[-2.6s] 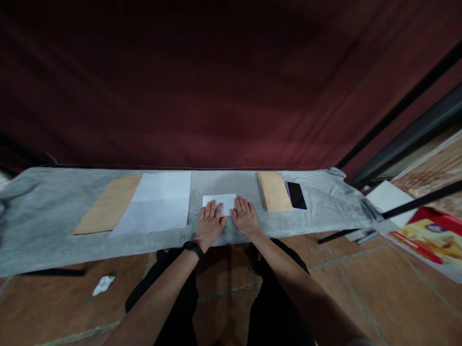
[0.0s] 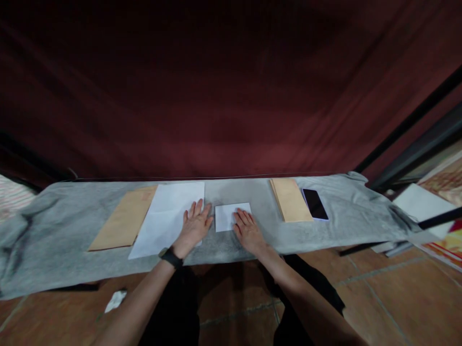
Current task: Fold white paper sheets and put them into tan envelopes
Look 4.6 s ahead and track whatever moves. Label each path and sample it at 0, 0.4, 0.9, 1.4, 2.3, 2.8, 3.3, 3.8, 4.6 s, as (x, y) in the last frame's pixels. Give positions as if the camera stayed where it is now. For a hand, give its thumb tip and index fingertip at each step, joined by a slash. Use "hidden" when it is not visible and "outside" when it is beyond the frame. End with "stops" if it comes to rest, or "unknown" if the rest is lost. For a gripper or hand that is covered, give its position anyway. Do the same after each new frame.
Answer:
left hand: (208, 218)/(208, 207) (230, 216)/(231, 205) (215, 217)/(210, 205) (210, 219)/(208, 209) (233, 231)/(230, 215) (230, 231)/(223, 215) (234, 243)/(238, 223) (236, 243)/(234, 223) (232, 237)/(226, 218)
right hand: (235, 227)/(234, 215) (236, 225)/(235, 212) (240, 221)/(240, 209) (250, 217)/(252, 206) (243, 222)/(244, 210) (250, 221)/(251, 209) (233, 238)/(232, 221) (238, 239)/(240, 221) (247, 231)/(249, 216)

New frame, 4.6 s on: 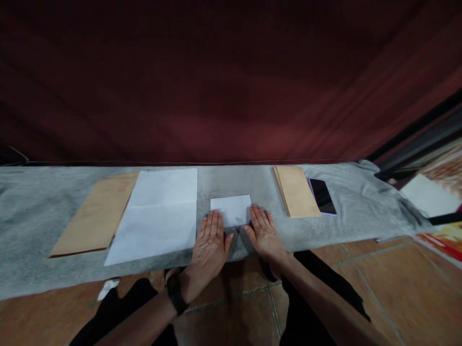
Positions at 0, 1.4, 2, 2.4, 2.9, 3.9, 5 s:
left hand: (230, 236)/(223, 214) (223, 222)/(218, 205) (227, 221)/(223, 201) (233, 223)/(234, 204) (229, 219)/(225, 202) (228, 219)/(217, 202) (225, 218)/(217, 203)
right hand: (247, 228)/(250, 210) (240, 217)/(245, 201) (243, 211)/(246, 199) (231, 215)/(232, 203) (236, 213)/(237, 199) (249, 211)/(252, 198) (239, 220)/(239, 204)

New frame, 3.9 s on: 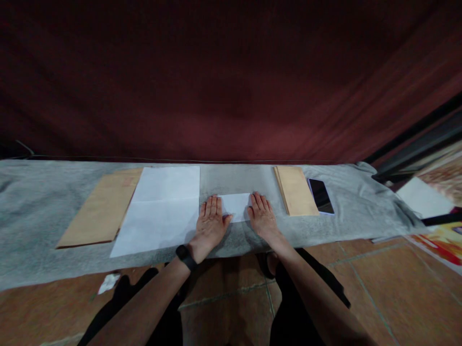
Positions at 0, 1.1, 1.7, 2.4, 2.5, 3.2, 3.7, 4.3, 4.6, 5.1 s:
left hand: (229, 215)/(218, 200) (226, 215)/(219, 200) (239, 222)/(239, 205) (237, 224)/(233, 207) (235, 223)/(230, 205) (228, 220)/(221, 203) (236, 229)/(238, 212) (236, 226)/(233, 208) (235, 224)/(228, 205) (233, 222)/(222, 203)
right hand: (250, 209)/(252, 196) (239, 217)/(240, 202) (243, 215)/(244, 202) (247, 214)/(248, 201) (249, 214)/(249, 200) (257, 211)/(257, 197) (235, 220)/(233, 205) (242, 218)/(242, 202) (244, 215)/(246, 200) (247, 213)/(252, 199)

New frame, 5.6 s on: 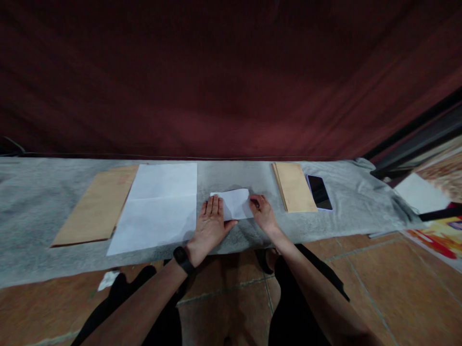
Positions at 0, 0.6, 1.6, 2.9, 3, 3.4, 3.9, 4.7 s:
small folded white paper: (232, 205) (231, 189) (236, 207) stops
left hand: (234, 221)/(221, 200) (229, 201)/(233, 199) (218, 213)/(217, 193) (243, 231)/(230, 207) (242, 231)/(228, 207) (239, 229)/(224, 206) (237, 228)/(222, 206) (230, 227)/(233, 207)
right hand: (251, 203)/(247, 198) (256, 193)/(252, 185) (253, 199)/(249, 189) (240, 221)/(239, 204) (241, 220)/(241, 204) (246, 218)/(248, 202) (256, 216)/(257, 202) (230, 220)/(230, 207)

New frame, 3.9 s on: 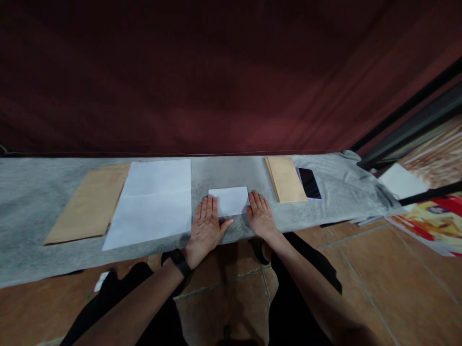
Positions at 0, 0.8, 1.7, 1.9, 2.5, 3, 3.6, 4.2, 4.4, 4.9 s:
left hand: (231, 220)/(215, 199) (224, 219)/(227, 200) (224, 212)/(220, 195) (222, 208)/(217, 192) (220, 209)/(210, 194) (218, 213)/(218, 198) (213, 216)/(210, 201) (208, 217)/(210, 201) (208, 217)/(211, 201) (227, 222)/(230, 206)
right hand: (249, 208)/(250, 195) (224, 213)/(224, 200) (229, 206)/(231, 192) (232, 206)/(236, 191) (248, 204)/(251, 192) (222, 213)/(221, 199) (227, 211)/(227, 197) (237, 209)/(238, 196) (241, 209)/(242, 196) (236, 211)/(233, 197)

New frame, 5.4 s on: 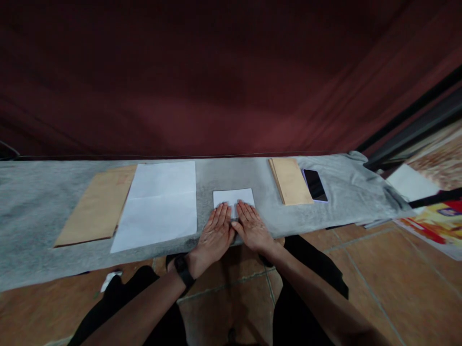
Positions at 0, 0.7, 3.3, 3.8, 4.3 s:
tan envelope: (95, 209) (95, 209) hidden (204, 180) (215, 178)
left hand: (230, 229)/(232, 210) (227, 224)/(221, 207) unknown
right hand: (233, 225)/(236, 207) (245, 218)/(250, 202) (225, 211)/(231, 194) (231, 199)/(227, 192) (236, 197)/(237, 198)

